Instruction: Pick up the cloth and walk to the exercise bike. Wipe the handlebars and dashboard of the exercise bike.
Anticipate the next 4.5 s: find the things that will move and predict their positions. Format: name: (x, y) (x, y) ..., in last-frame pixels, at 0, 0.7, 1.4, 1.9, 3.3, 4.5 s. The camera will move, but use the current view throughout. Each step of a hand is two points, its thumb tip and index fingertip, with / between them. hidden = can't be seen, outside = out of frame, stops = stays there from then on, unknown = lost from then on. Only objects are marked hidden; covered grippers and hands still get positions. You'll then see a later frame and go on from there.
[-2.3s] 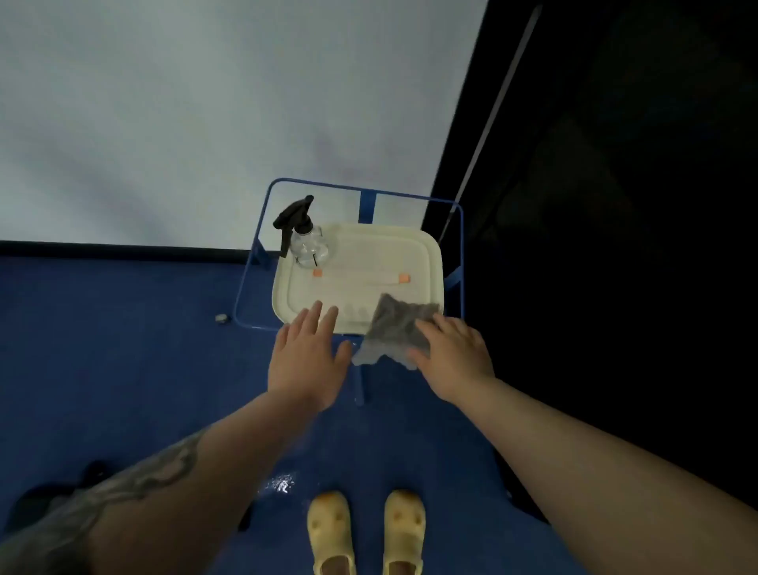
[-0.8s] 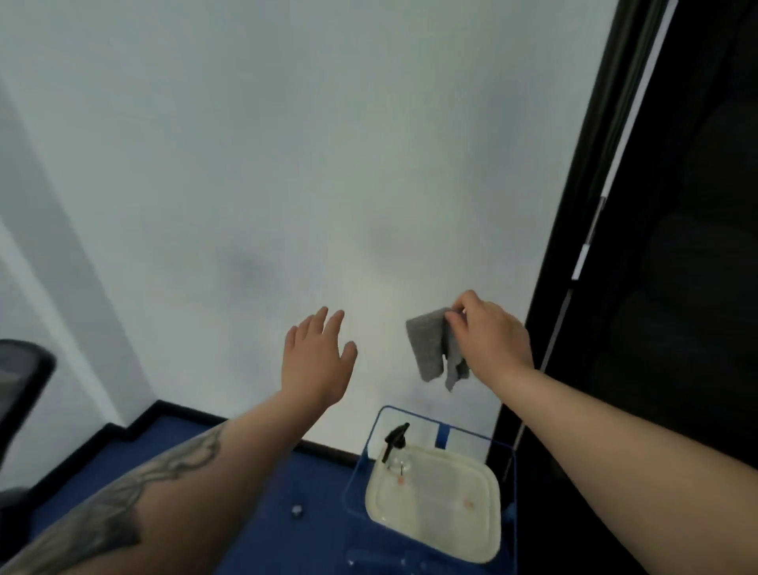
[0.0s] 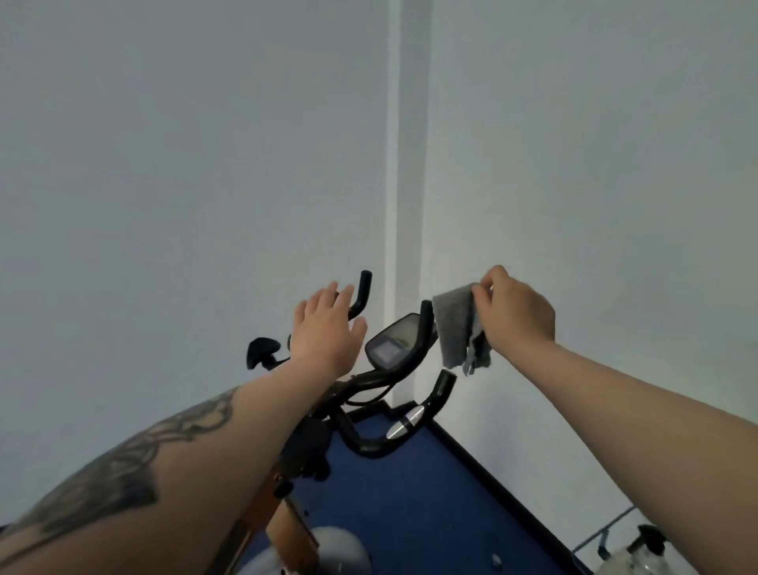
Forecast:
gray cleaning cloth: (459, 327) (336, 427) (296, 418) (301, 426) (296, 425) (296, 450)
left hand: (359, 312)/(348, 279) (264, 398)/(264, 363) (270, 434)/(276, 406) (262, 440)/(275, 416) (277, 439)/(290, 416) (278, 431)/(292, 415)
right hand: (483, 280)/(489, 291) (358, 380)/(365, 396) (276, 437)/(282, 444) (274, 459)/(292, 433) (299, 429)/(302, 420) (288, 468)/(288, 456)

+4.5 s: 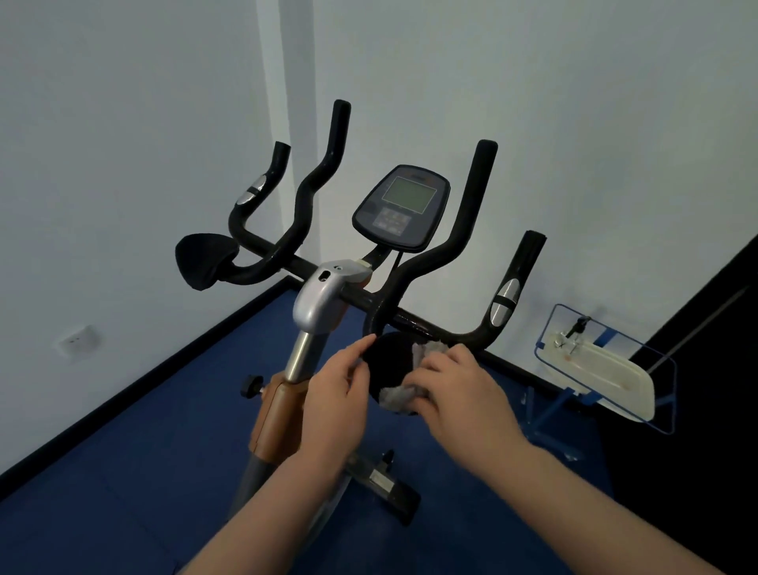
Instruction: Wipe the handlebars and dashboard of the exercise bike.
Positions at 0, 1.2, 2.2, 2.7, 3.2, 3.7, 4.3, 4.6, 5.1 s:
gray cleaning cloth: (411, 377) (488, 320) (475, 337) (426, 316) (487, 352) (492, 345) (520, 256) (518, 258) (512, 283)
left hand: (362, 363)/(373, 335) (394, 345)/(400, 323) (394, 337)/(397, 323) (395, 340)/(401, 327) (446, 327)/(463, 314) (447, 331)/(464, 317) (513, 310)/(508, 298) (508, 313)/(502, 299) (506, 313)/(501, 301)
right hand: (411, 402)/(403, 388) (482, 292)/(488, 280) (452, 340)/(445, 330) (427, 342)/(422, 328) (490, 341)/(507, 331) (497, 330)/(506, 323) (522, 259)/(525, 254) (517, 269)/(517, 267) (511, 281)/(505, 279)

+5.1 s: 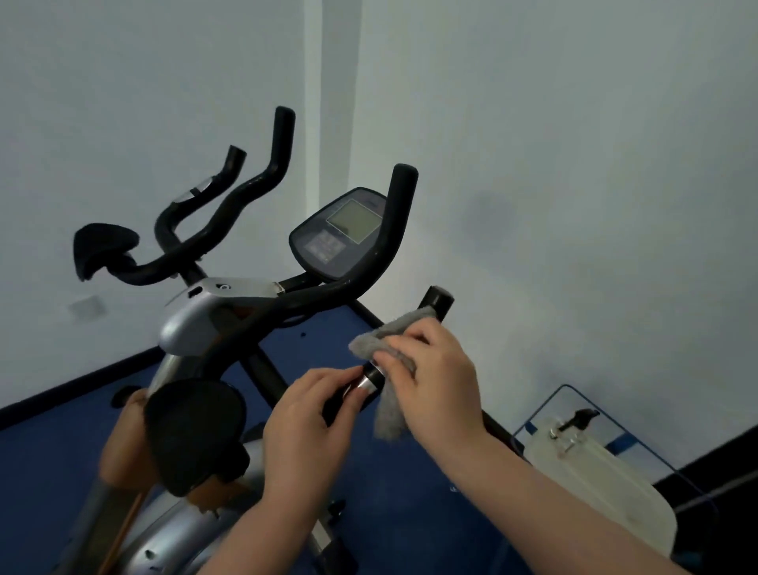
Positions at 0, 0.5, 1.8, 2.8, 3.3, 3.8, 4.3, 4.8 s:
gray cleaning cloth: (386, 350) (357, 358) (253, 371) (452, 328) (432, 344) (374, 380) (316, 388) (244, 359)
left hand: (363, 388)/(364, 370) (297, 387)/(302, 363) (229, 388)/(230, 373) (387, 366)/(385, 344) (367, 365)/(372, 349) (266, 369)/(277, 359) (250, 365)/(267, 352) (198, 367)/(202, 367)
right hand: (380, 346)/(381, 343) (348, 388)/(352, 381) (241, 377)/(241, 359) (451, 306)/(461, 280) (438, 321)/(455, 308) (363, 397)/(375, 378) (325, 395)/(325, 382) (238, 360)/(244, 354)

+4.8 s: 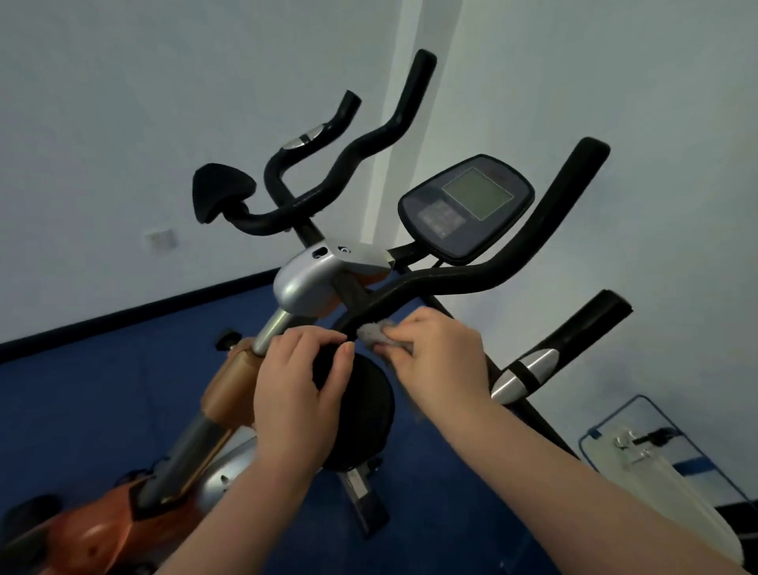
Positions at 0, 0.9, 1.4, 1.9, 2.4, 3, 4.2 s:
gray cleaning cloth: (379, 336) (429, 314) (376, 295) (375, 302) (371, 288) (319, 333) (420, 277)
left hand: (345, 341)/(346, 341) (356, 353)/(343, 327) (352, 353)/(335, 330) (353, 351)/(338, 333) (353, 350)/(340, 336) (351, 358)/(317, 350) (381, 324)/(386, 292)
right hand: (376, 337)/(377, 330) (409, 294)/(408, 280) (346, 294)/(344, 292) (344, 297)/(334, 302) (350, 294)/(344, 284) (342, 333)/(324, 339) (433, 281)/(427, 273)

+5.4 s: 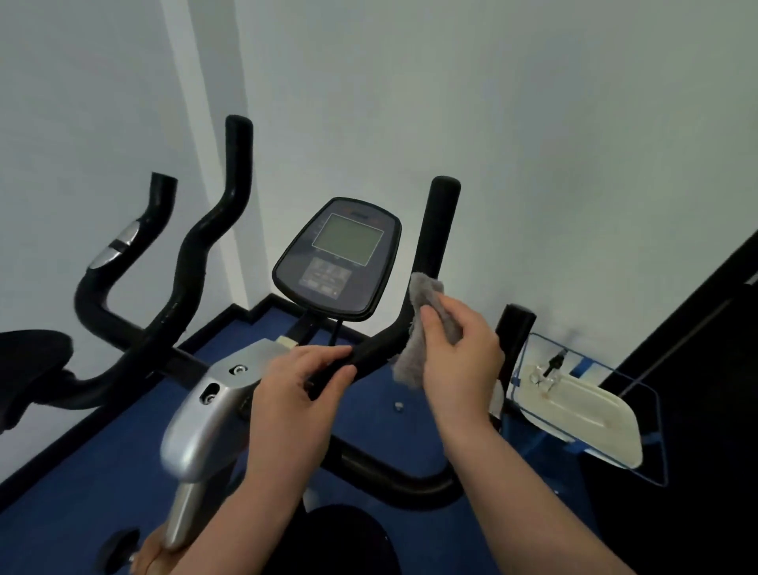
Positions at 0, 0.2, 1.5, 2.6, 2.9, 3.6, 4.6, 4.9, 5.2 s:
gray cleaning cloth: (422, 328) (389, 374) (418, 283) (436, 285) (435, 309) (414, 305) (398, 350) (380, 393) (324, 376)
left hand: (354, 371)/(359, 348) (352, 369)/(354, 347) (392, 338)/(395, 324) (395, 334)/(397, 324) (392, 338)/(397, 329) (369, 353)/(370, 343) (311, 413)/(311, 391) (284, 462)/(290, 433) (256, 499)/(278, 462)
right hand: (428, 304)/(434, 288) (390, 357)/(408, 333) (427, 285)/(413, 275) (441, 263)/(444, 246) (431, 278)/(426, 252) (411, 276)/(395, 280) (401, 321)/(395, 318) (371, 359)/(363, 353) (337, 364)/(332, 367)

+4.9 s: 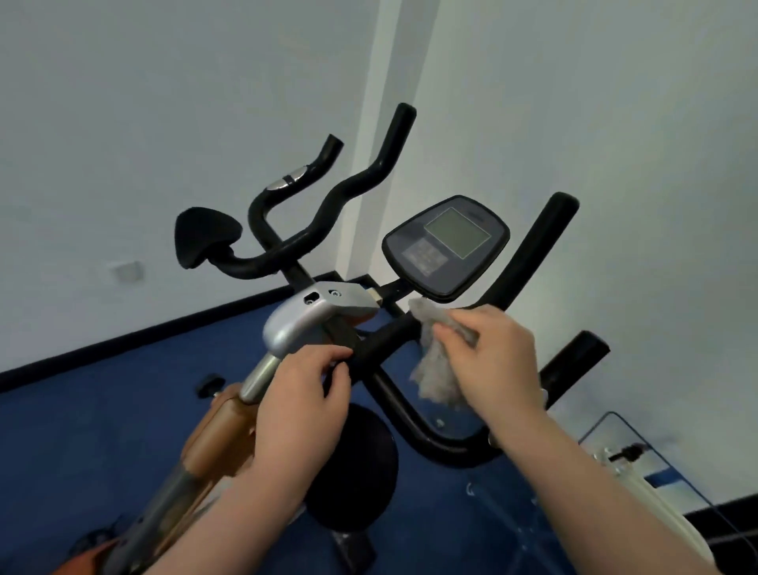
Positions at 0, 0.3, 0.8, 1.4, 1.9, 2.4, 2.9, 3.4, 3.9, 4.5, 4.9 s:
gray cleaning cloth: (435, 350) (395, 320) (353, 330) (359, 335) (415, 320) (401, 339) (353, 384) (386, 394) (440, 435) (385, 401) outside
left hand: (344, 364)/(355, 347) (316, 378)/(340, 362) (310, 381)/(333, 372) (301, 386)/(326, 382) (371, 384)/(360, 352) (329, 378)/(343, 369) (319, 383)/(337, 377) (351, 390)/(359, 371) (362, 394)/(371, 382) (244, 411)/(254, 388) outside
right hand: (438, 319)/(434, 314) (409, 315)/(404, 317) (359, 316)/(360, 316) (362, 334)/(348, 330) (407, 331)/(414, 312) (392, 350)/(400, 342) (365, 389)/(349, 378) (377, 397)/(366, 388) (454, 434)/(444, 437) (379, 396)/(378, 387) outside

